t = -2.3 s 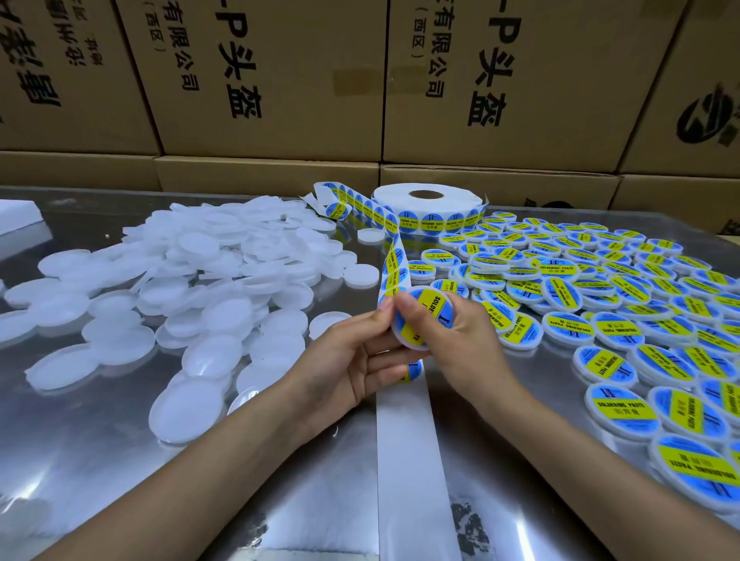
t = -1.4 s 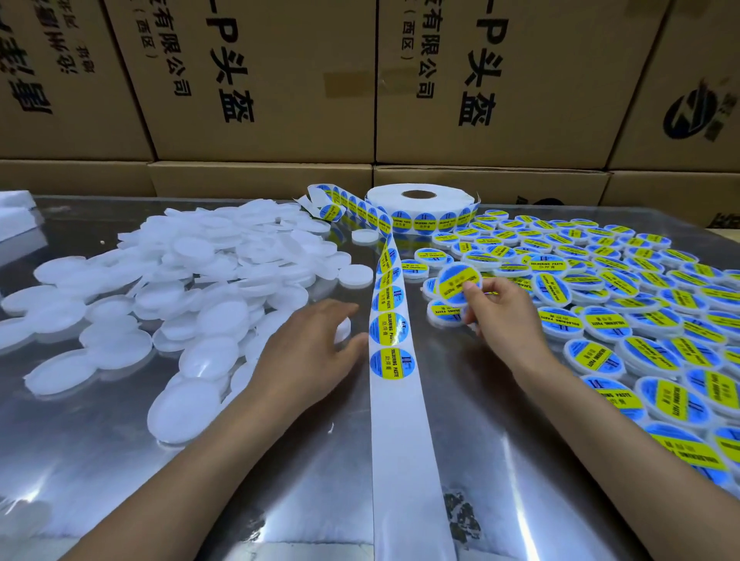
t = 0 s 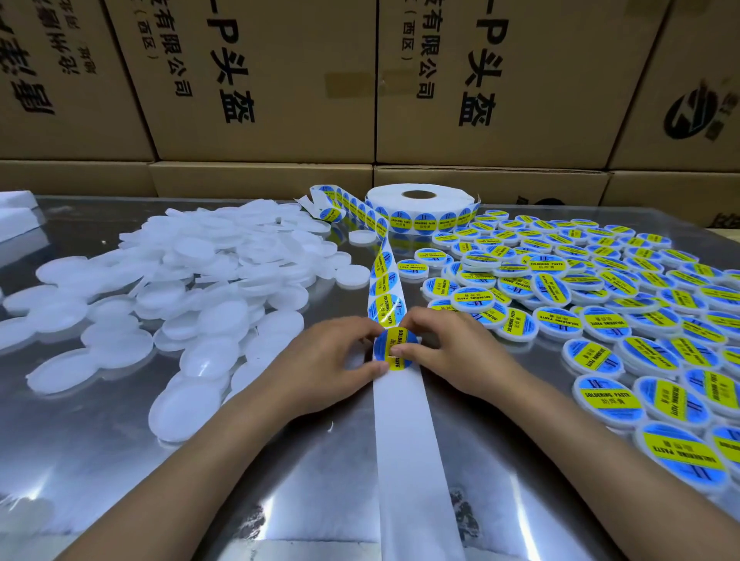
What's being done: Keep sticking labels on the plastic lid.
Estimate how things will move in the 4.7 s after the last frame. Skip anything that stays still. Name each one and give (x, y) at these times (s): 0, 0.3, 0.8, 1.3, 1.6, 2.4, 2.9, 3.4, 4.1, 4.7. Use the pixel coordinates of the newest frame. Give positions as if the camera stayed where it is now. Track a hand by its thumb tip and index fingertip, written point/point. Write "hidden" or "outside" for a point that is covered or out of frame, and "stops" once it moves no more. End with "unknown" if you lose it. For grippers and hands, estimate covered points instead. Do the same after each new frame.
white plastic lid: hidden hidden (356, 360) (355, 352) (372, 335) (390, 337) (388, 331) (400, 328) (400, 330) (471, 291)
white plastic lid: (281, 325) (281, 325) (281, 325) (281, 325) (281, 325) (281, 325) (281, 325) (281, 325) (281, 325) (301, 329)
round blue and yellow label: (395, 347) (395, 350) (427, 332) (413, 325) (407, 316) (390, 336) (389, 331) (400, 328) (401, 330) (471, 291)
left hand: (388, 359)/(389, 332) (382, 356)/(382, 347) (405, 392)/(398, 345) (383, 369)/(363, 323) (399, 362)/(386, 300) (416, 366)/(396, 310) (416, 356)/(390, 309) (419, 358)/(400, 302) (430, 357)/(396, 300) (339, 333)/(294, 325)
right hand: (389, 349)/(398, 337) (386, 353)/(387, 336) (412, 285)/(384, 312) (413, 298)/(413, 308) (410, 299)/(401, 304) (390, 318)/(386, 325) (386, 316)/(388, 311) (360, 346)/(361, 332) (412, 279)/(372, 326) (470, 292)/(475, 290)

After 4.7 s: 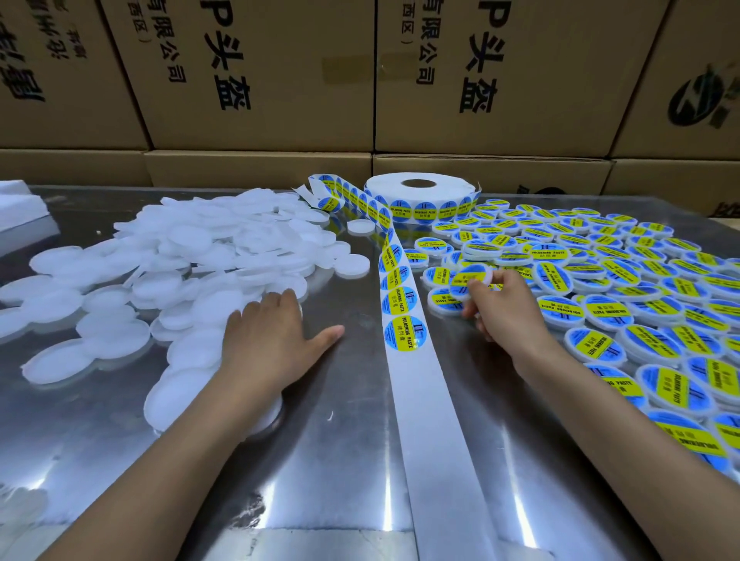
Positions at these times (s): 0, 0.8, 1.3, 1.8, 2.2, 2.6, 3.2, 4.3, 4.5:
white plastic lid: (298, 318) (326, 324) (344, 330) (347, 331) (350, 332) (352, 333) (387, 316) stops
round blue and yellow label: (405, 333) (404, 335) (402, 340) (396, 333) (406, 342) (422, 319) (396, 302) (395, 312) (390, 316)
left hand: (339, 322)/(293, 314) (343, 319)/(330, 304) (363, 329)/(347, 299) (394, 352)/(387, 309) (403, 379)/(395, 326) (378, 345)/(361, 287) (408, 343)/(389, 252) (416, 348)/(391, 244) (417, 346)/(387, 241)
right hand: (471, 280)/(476, 279) (397, 328)/(390, 302) (393, 340)/(393, 304) (384, 340)/(386, 315) (389, 306)/(401, 333) (416, 270)/(405, 303) (404, 289)/(400, 297) (396, 297)/(396, 304) (390, 301)/(396, 300)

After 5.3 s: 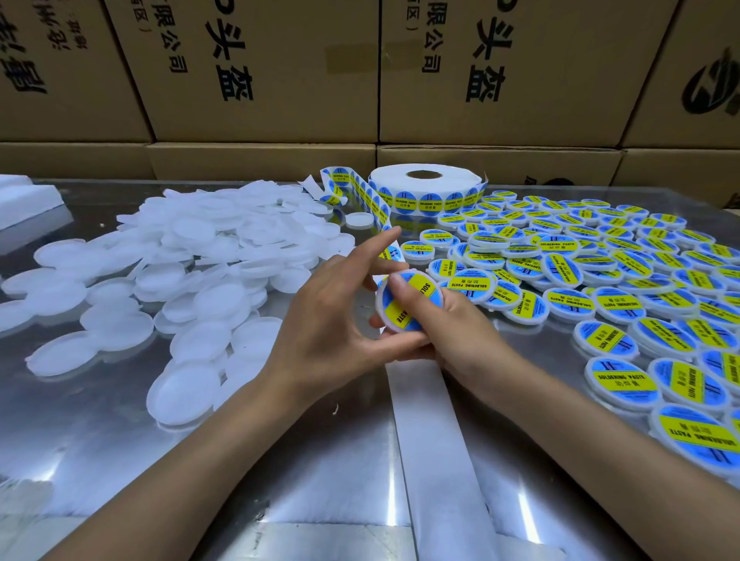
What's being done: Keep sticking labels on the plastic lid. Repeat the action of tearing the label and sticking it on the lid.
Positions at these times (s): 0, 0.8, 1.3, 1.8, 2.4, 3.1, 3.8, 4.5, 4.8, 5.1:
white plastic lid: (408, 301) (412, 280) (470, 286) (462, 283) hidden hidden hidden hidden hidden hidden
white plastic lid: hidden hidden hidden (344, 314) (339, 329) (352, 358) (352, 358) (364, 308) (381, 314) (387, 316)
round blue and yellow label: (408, 301) (412, 280) (470, 286) (462, 283) hidden hidden hidden hidden hidden hidden
round blue and yellow label: hidden hidden (397, 310) (397, 310) (398, 344) (398, 334) (401, 294) (396, 304) (391, 309) (389, 313)
left hand: (429, 329)/(399, 231) (409, 294)/(408, 292) (326, 302)/(303, 287) (339, 312)/(358, 303) (331, 284)/(362, 282) (402, 361)/(390, 317) (414, 406)/(417, 322) (379, 340)/(379, 282) (395, 347)/(386, 287) (402, 348)/(389, 288)
right hand: (388, 279)/(370, 306) (431, 248)/(380, 286) (483, 265)/(484, 275) (411, 306)/(396, 294) (394, 345)/(384, 306) (392, 335)/(402, 323) (400, 293)/(407, 288) (409, 301)/(401, 304) (400, 302)/(396, 304) (396, 306)/(393, 310)

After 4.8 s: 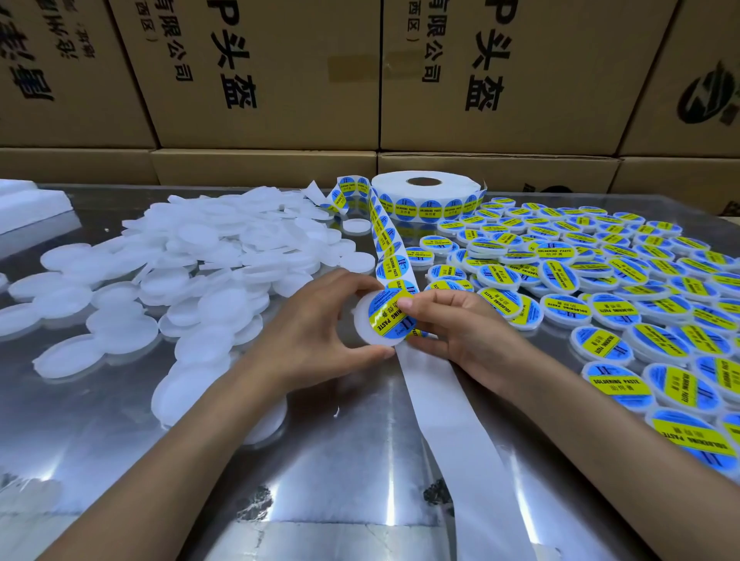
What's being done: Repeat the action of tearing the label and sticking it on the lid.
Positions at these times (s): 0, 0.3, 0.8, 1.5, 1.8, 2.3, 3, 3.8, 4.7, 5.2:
white plastic lid: (382, 318) (387, 320) (390, 319) (393, 311) (408, 320) (408, 314) (488, 281) stops
white plastic lid: (260, 416) (260, 416) (260, 416) (260, 416) (260, 416) (260, 416) (260, 416) (241, 467) (302, 434) (310, 413)
round blue and yellow label: (391, 313) (389, 318) (391, 319) (393, 311) (408, 320) (408, 314) (488, 281) stops
left hand: (395, 351)/(386, 292) (401, 352)/(389, 293) (408, 349)/(390, 292) (412, 336)/(391, 287) (429, 351)/(399, 292) (427, 343)/(398, 283) (346, 312)/(316, 299) (331, 296)/(286, 337) (371, 330)/(353, 331) (414, 344)/(411, 299)
right hand: (400, 307)/(396, 309) (396, 311)/(393, 315) (390, 310)/(399, 312) (371, 335)/(378, 316) (378, 304)/(404, 343) (415, 269)/(388, 312) (479, 286)/(499, 275) (404, 326)/(398, 320) (402, 318)/(395, 300) (396, 324)/(398, 305)

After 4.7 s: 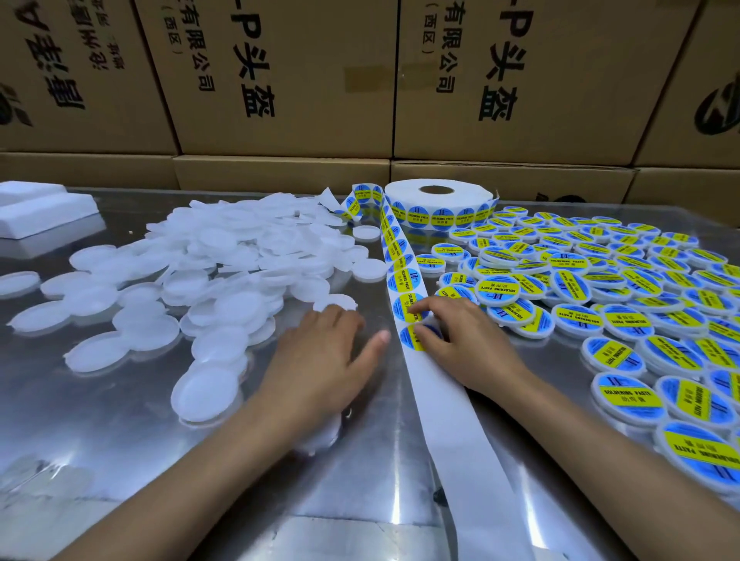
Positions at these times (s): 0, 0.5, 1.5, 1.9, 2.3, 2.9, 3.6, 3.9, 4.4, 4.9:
white plastic lid: (317, 431) (324, 415) (340, 379) (340, 379) (345, 375) (405, 314) (414, 316) (413, 317) (415, 316) (424, 309)
round blue and yellow label: (415, 337) (415, 338) (426, 329) (456, 327) (446, 332) (420, 308) (416, 316) (413, 317) (415, 316) (424, 310)
left hand: (383, 334)/(365, 335) (425, 349)/(422, 305) (412, 326)/(408, 333) (380, 252)/(395, 280) (339, 415)/(362, 353) (416, 343)/(404, 288) (431, 345)/(415, 289) (434, 343)/(416, 289) (434, 341)/(416, 287) (443, 333)/(421, 283)
right hand: (414, 324)/(406, 306) (407, 329)/(409, 311) (414, 309)/(423, 317) (438, 265)/(436, 307) (426, 286)/(411, 314) (431, 293)/(419, 296) (420, 299)/(412, 302) (414, 302)/(416, 303) (412, 299)/(431, 246) (409, 285)/(396, 314)

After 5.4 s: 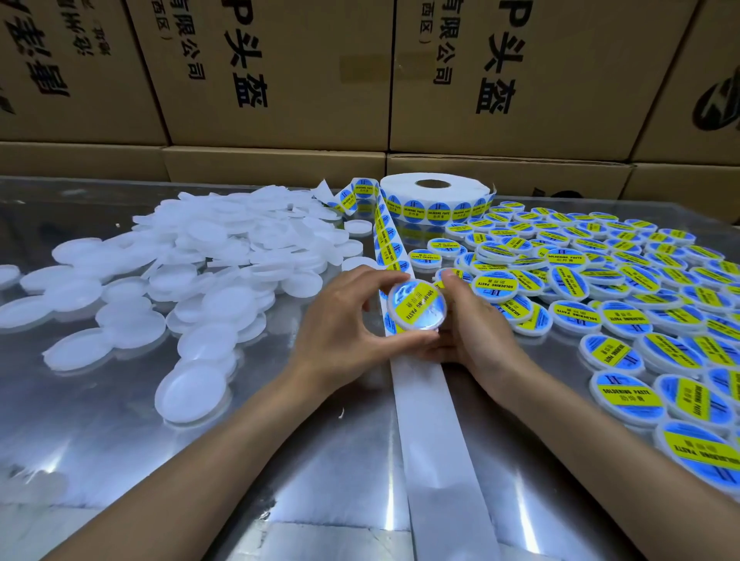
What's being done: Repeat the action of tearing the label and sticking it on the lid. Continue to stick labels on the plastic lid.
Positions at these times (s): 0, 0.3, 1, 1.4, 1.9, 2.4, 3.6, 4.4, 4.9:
white plastic lid: (416, 307) (445, 278) (453, 286) (453, 286) (453, 286) hidden hidden hidden hidden
white plastic lid: (334, 308) (334, 308) (334, 308) hidden hidden hidden (397, 300) stops
strip of label backing paper: (417, 368) (417, 368) (416, 352) (415, 374) (412, 369) (414, 373) (401, 368) stops
round blue and yellow label: (416, 307) (445, 278) (453, 286) (453, 286) (453, 286) hidden hidden hidden hidden
round blue and yellow label: hidden (404, 318) (404, 318) (402, 340) (402, 330) (416, 325) (405, 296) (406, 301) (401, 301)
left hand: (436, 331)/(409, 276) (409, 327)/(386, 270) (405, 333)/(388, 289) (411, 360)/(398, 311) (412, 348)/(402, 318) (414, 356)/(405, 316) (414, 327)/(395, 240) (425, 329)/(399, 235) (425, 329)/(398, 238)
right hand: (427, 274)/(404, 307) (454, 268)/(455, 287) (419, 305)/(414, 297) (406, 330)/(402, 301) (399, 335)/(402, 310) (417, 292)/(417, 313) (420, 282)/(417, 291) (415, 286)/(418, 297) (410, 289)/(421, 254)

